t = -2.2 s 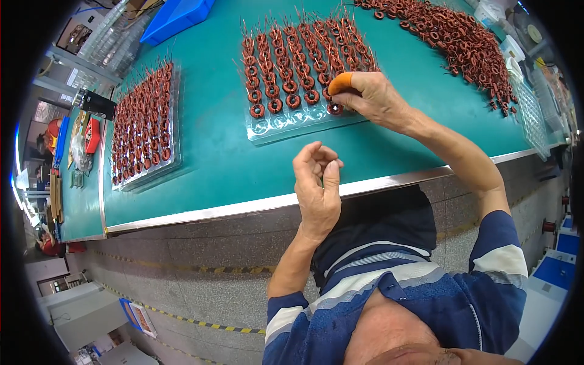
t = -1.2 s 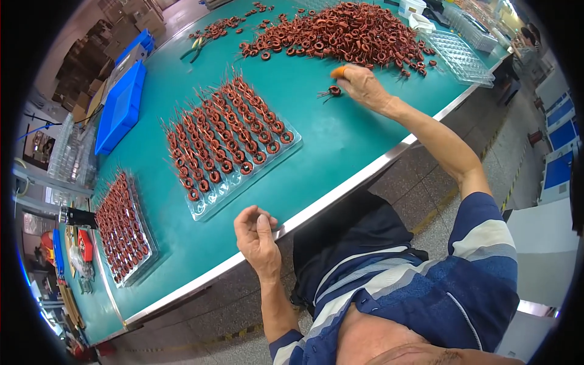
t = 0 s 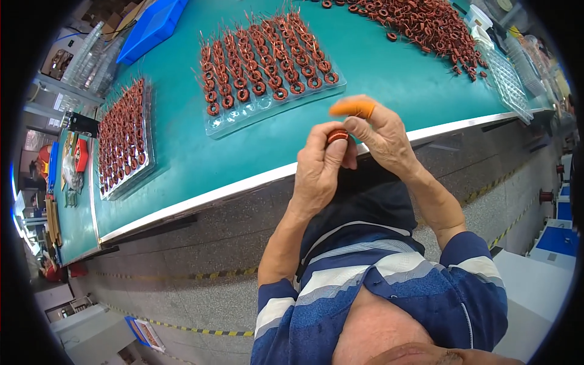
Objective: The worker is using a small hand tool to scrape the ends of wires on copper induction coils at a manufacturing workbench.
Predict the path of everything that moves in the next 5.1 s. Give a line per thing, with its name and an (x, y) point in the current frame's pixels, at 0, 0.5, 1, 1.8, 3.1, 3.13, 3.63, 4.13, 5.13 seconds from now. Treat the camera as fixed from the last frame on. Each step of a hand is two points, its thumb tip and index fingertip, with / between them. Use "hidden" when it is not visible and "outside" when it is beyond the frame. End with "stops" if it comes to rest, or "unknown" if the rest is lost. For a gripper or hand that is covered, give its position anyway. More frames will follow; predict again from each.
copper wire ring coil: (338, 138) (331, 137) (330, 152) (323, 140) (320, 158) (319, 155) (316, 139) (324, 166) (320, 137)
left hand: (341, 139)/(343, 125) (337, 136)/(331, 115) (345, 147)/(340, 134) (336, 142)/(326, 124) (329, 156)/(331, 145) (328, 153)/(330, 143) (324, 140)/(318, 121) (327, 177)/(328, 158) (327, 134)/(319, 112)
right hand: (351, 117)/(346, 108) (350, 147)/(356, 138) (359, 131)/(351, 128) (351, 132)/(353, 133) (345, 154)/(345, 140) (342, 152)/(344, 136) (343, 131)/(336, 145) (342, 145)/(339, 157) (343, 122)/(343, 103)

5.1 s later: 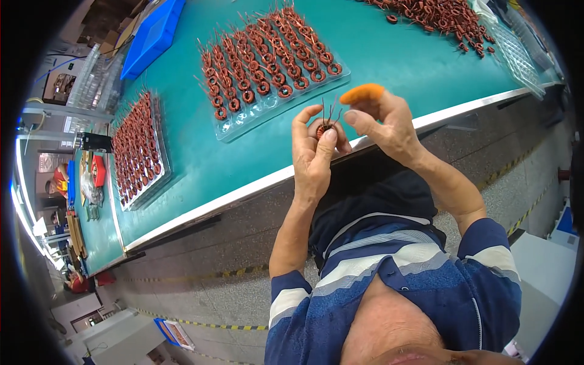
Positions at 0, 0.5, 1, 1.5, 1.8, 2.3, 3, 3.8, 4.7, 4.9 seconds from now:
copper wire ring coil: (325, 131) (314, 131) (255, 96) (267, 100) stops
copper wire ring coil: hidden hidden hidden hidden hidden hidden (401, 44) (367, 125) (364, 118) (357, 123)
left hand: (331, 128)/(321, 107) (319, 124)/(326, 119) (215, 205)/(197, 172) (351, 325)/outside (315, 170)/(298, 160) (300, 148)/(298, 130) (372, 109)/(352, 78) (380, 132)/(365, 107) (363, 108)/(367, 108) (361, 111)/(364, 111)
right hand: (345, 115)/(344, 95) (320, 118)/(320, 103) (255, 86)/(253, 81) (332, 19)/(324, 3) outside (408, 9)/(400, 4) (401, 46)/(399, 24) (377, 101)/(373, 97) (388, 98)/(383, 95) (379, 98)/(371, 96)

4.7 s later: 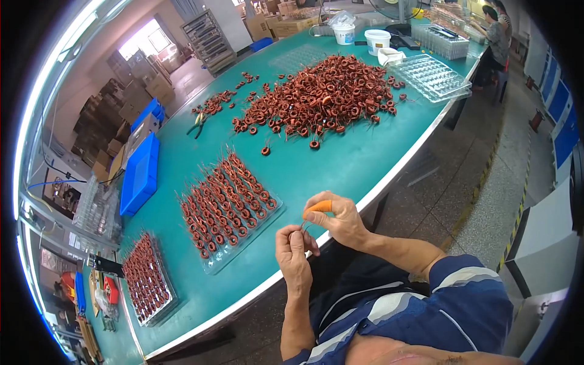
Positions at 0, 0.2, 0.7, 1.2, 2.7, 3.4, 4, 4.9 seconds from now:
copper wire ring coil: (297, 237) (296, 242) (285, 243) (293, 255) (284, 259) (288, 269) (274, 268) (253, 265)
left hand: (293, 231)/(298, 228) (294, 233)/(298, 231) (295, 236)/(291, 225) (300, 242)/(306, 237) (296, 254)/(305, 248) (312, 275)/(302, 257) (298, 263)/(295, 253) (264, 258)/(259, 245)
right hand: (308, 216)/(307, 213) (306, 216)/(303, 216) (305, 219)/(303, 224) (314, 220)/(311, 222) (317, 224)/(312, 209) (308, 250)/(312, 256) (302, 245)/(303, 246) (280, 233)/(283, 234)

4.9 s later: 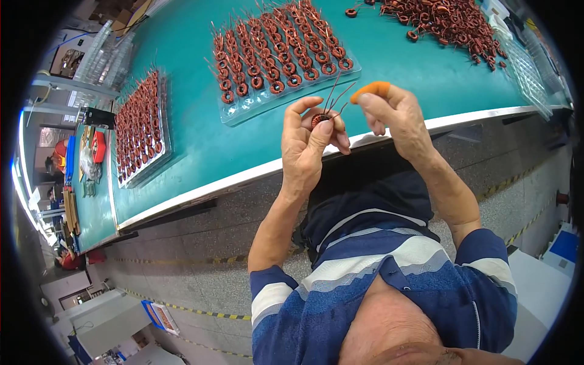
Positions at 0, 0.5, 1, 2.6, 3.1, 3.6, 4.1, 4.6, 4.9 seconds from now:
copper wire ring coil: (320, 121) (328, 130) (239, 101) (258, 95) stops
copper wire ring coil: (412, 36) (412, 36) (412, 37) (329, 111) (332, 121) (338, 121) (328, 110) (334, 116) (354, 116)
left hand: (326, 120)/(320, 101) (339, 130)/(332, 111) (245, 99)/(244, 98) (334, 104)/(339, 104) (345, 122)/(344, 112) (348, 124)/(347, 108) (343, 103)/(345, 103) (349, 118)/(346, 99) (368, 122)/(370, 111)
right hand: (361, 98)/(354, 103) (353, 94)/(344, 97) (412, 41)/(420, 33) (350, 119)/(344, 98) (355, 109)/(346, 102) (367, 120)/(373, 109) (376, 95)/(361, 85) (367, 101)/(357, 109) (384, 104)/(387, 77)

